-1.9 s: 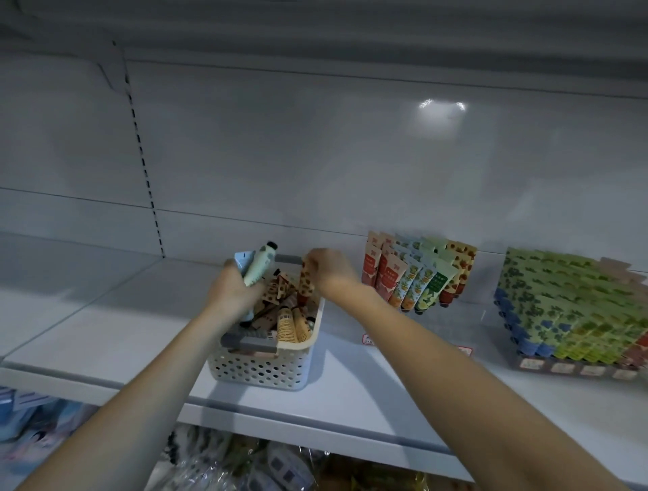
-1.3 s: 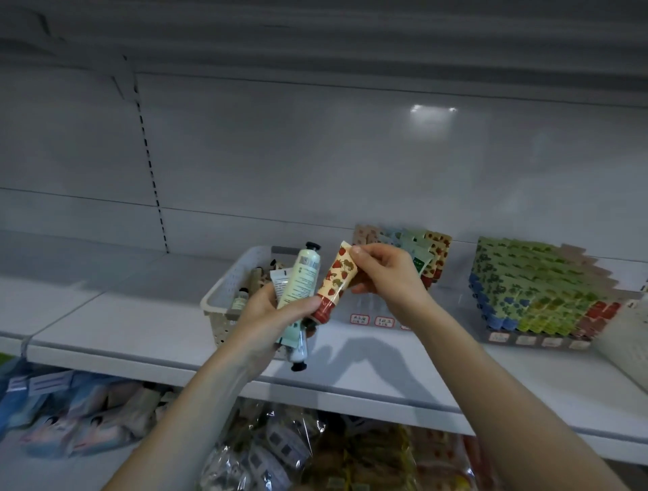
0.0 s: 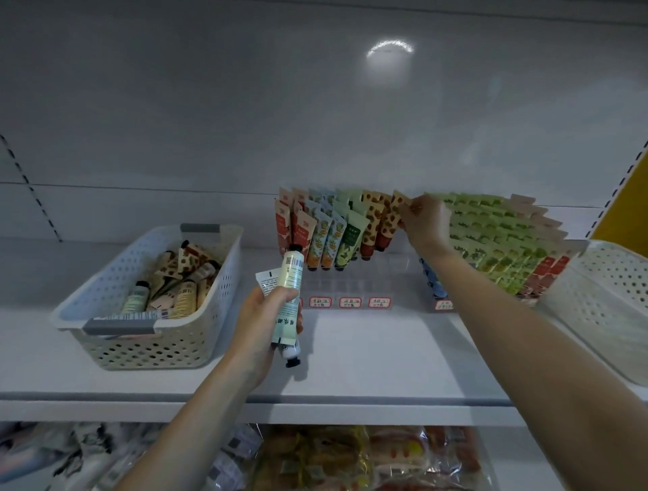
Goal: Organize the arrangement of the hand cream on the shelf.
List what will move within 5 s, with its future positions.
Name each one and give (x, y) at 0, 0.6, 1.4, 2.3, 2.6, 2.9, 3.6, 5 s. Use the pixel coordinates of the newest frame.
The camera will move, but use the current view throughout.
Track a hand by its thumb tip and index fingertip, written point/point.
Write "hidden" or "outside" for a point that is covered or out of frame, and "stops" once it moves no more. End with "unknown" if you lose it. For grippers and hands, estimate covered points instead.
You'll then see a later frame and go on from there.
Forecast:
yellow and red patterned hand cream tube: (391, 221) (384, 231) stops
green hand cream tube: (289, 296) (299, 297) (303, 294) (302, 294) (303, 287) (313, 283) (308, 321) (389, 258)
blue and orange hand cream tube: (278, 316) (286, 315) (288, 312) (286, 313) (286, 309) (293, 315) (221, 387) (256, 330)
left hand: (294, 289)/(296, 281) (308, 289)/(304, 280) (313, 287)/(307, 274) (313, 285)/(306, 272) (314, 279)/(306, 265) (327, 283)/(312, 267) (258, 341)/(243, 336) (276, 299)/(271, 297)
right hand: (407, 205)/(405, 225) (393, 213)/(397, 230) (395, 217)/(397, 226) (391, 222)/(399, 218) (409, 205)/(417, 191) (348, 212)/(348, 231) (346, 290)/(337, 298) (390, 258)/(392, 264)

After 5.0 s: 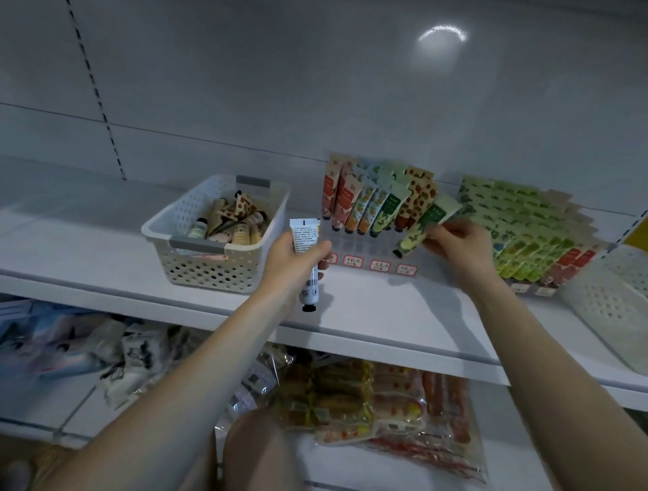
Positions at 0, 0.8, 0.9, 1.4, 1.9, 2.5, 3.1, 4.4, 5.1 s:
green hand cream tube: (426, 225) (397, 211) (398, 211) (397, 210) (397, 209) (401, 209) (397, 209) (396, 202) (396, 202)
blue and orange hand cream tube: (308, 263) (313, 256) (313, 256) (315, 259) (313, 258) (316, 252) (313, 253) (346, 226) (343, 252)
left hand: (327, 241)/(325, 238) (329, 243)/(327, 229) (329, 243)/(327, 229) (330, 244)/(329, 230) (327, 243)/(326, 229) (323, 222)/(331, 224) (322, 224)/(330, 223) (316, 195)/(331, 195) (342, 227)/(343, 216)
right hand: (428, 225)/(428, 231) (401, 210)/(402, 215) (401, 209)/(401, 217) (401, 209)/(401, 214) (400, 211)/(402, 217) (411, 204)/(416, 200) (408, 200)/(404, 211) (361, 237)/(346, 246) (337, 263)/(342, 254)

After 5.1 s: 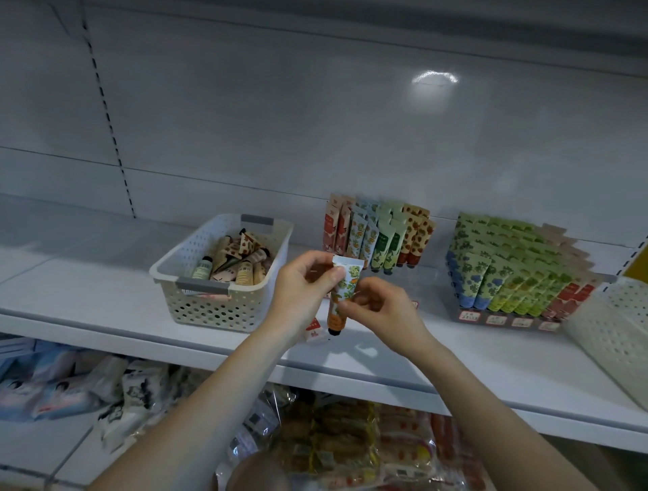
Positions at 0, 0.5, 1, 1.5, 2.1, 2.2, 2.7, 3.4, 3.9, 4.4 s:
blue and orange hand cream tube: (342, 293) (371, 236) (357, 245) (356, 250) stops
pink and red hand cream tube: (315, 329) (309, 319) (309, 322) (309, 325) (313, 283) (315, 276) (325, 279) (335, 295) (338, 232) (338, 238)
left hand: (341, 267)/(342, 258) (309, 322)/(324, 305) (309, 319)/(327, 303) (315, 323)/(322, 313) (304, 274)/(320, 266) (304, 268)/(318, 260) (300, 252)/(305, 237) (324, 285)/(324, 271) (321, 322)/(311, 324) (320, 322)/(311, 322)
right hand: (337, 303)/(342, 294) (369, 240)/(380, 255) (357, 252)/(363, 258) (352, 255)/(357, 260) (370, 262)/(362, 270) (363, 268)/(352, 281) (340, 301)/(320, 312) (348, 268)/(349, 275) (357, 204)/(353, 221) (362, 217)/(354, 226)

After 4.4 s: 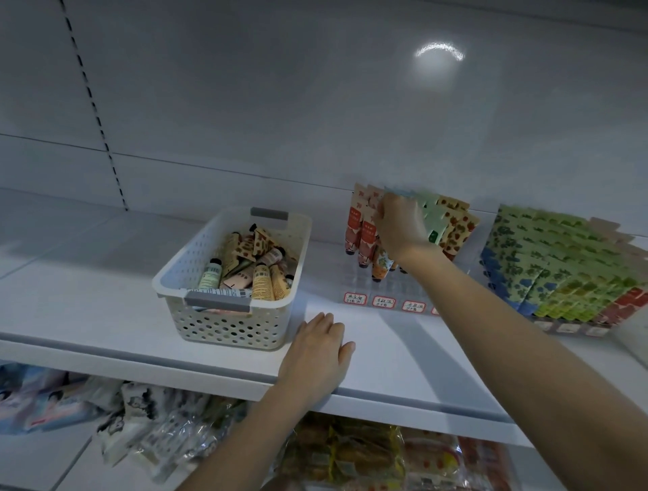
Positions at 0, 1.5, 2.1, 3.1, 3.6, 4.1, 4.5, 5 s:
yellow and red patterned hand cream tube: hidden hidden hidden hidden hidden (300, 224) (376, 333) (446, 335)
yellow and red patterned hand cream tube: hidden hidden hidden hidden hidden (216, 209) (311, 313) (400, 345)
blue and orange hand cream tube: hidden hidden hidden hidden hidden (201, 239) (289, 345) (380, 348)
left hand: (351, 334)/(338, 333) (350, 335)/(340, 325) (351, 334)/(343, 322) (281, 292)/(250, 277) (256, 293)/(246, 289) (254, 238)/(242, 239) (356, 356)/(336, 325) (440, 377)/(414, 350)
right hand: (395, 212)/(388, 223) (395, 208)/(386, 219) (387, 207)/(390, 221) (277, 265)/(281, 262) (258, 272)/(267, 267) (296, 245)/(301, 219) (379, 324)/(374, 306) (451, 327)/(445, 330)

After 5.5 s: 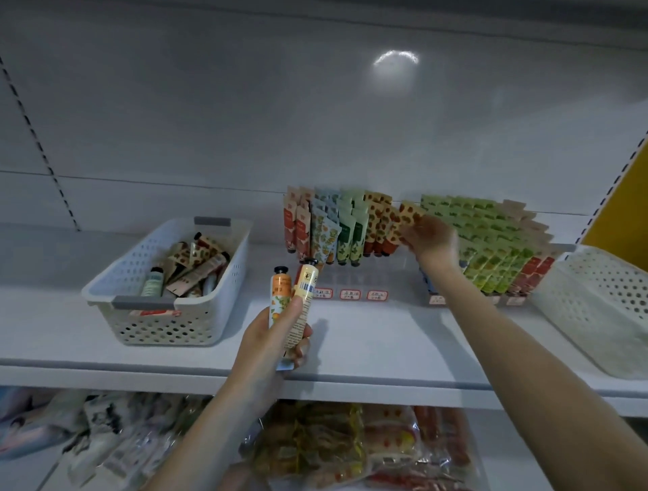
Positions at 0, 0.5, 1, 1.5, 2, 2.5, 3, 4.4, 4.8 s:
yellow and red patterned hand cream tube: (399, 229) (375, 239) (376, 238) (376, 237) (376, 238) (374, 237) (369, 234) stops
yellow and red patterned hand cream tube: (302, 302) (292, 301) (293, 303) (291, 304) (292, 305) (290, 301) (303, 289) (416, 235) (393, 234)
left hand: (305, 299)/(309, 307) (292, 300)/(301, 298) (294, 301)/(301, 297) (291, 303)/(299, 298) (293, 303)/(300, 298) (290, 297)/(296, 289) (311, 302)/(306, 292) (273, 275)/(288, 295) (266, 279)/(290, 294)
right hand: (402, 227)/(407, 233) (377, 235)/(383, 246) (377, 235)/(382, 244) (380, 233)/(386, 245) (379, 233)/(381, 242) (377, 236)/(383, 247) (365, 226)/(359, 236) (412, 239)/(415, 244) (393, 238)/(394, 246)

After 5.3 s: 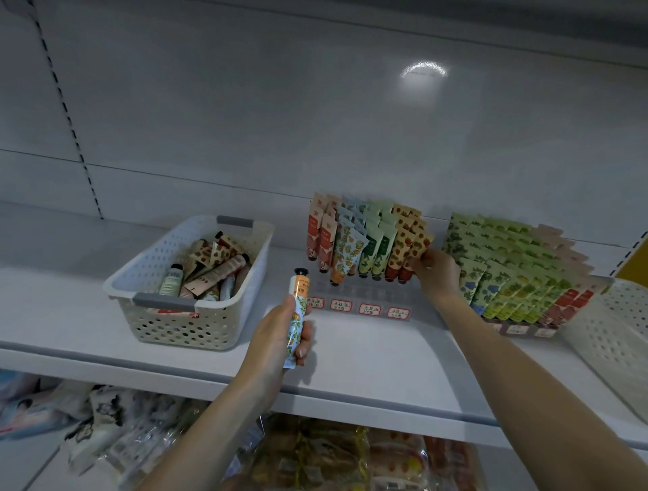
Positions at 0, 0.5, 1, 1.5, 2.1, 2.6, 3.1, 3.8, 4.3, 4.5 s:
blue and orange hand cream tube: (297, 317) (294, 319) (315, 317) (337, 331) (343, 323) (382, 255) (359, 250) (356, 257) stops
left hand: (292, 294)/(313, 308) (290, 296)/(312, 310) (327, 325)/(322, 301) (345, 370)/(338, 320) (339, 304)/(344, 290) (310, 339)/(296, 346) (310, 335)/(300, 341) stops
right hand: (417, 258)/(418, 265) (411, 262)/(418, 255) (400, 254)/(391, 261) (364, 294)/(354, 317) (342, 338)/(340, 327) (377, 265)/(387, 278) (357, 258)/(362, 267) (353, 263)/(359, 270) stops

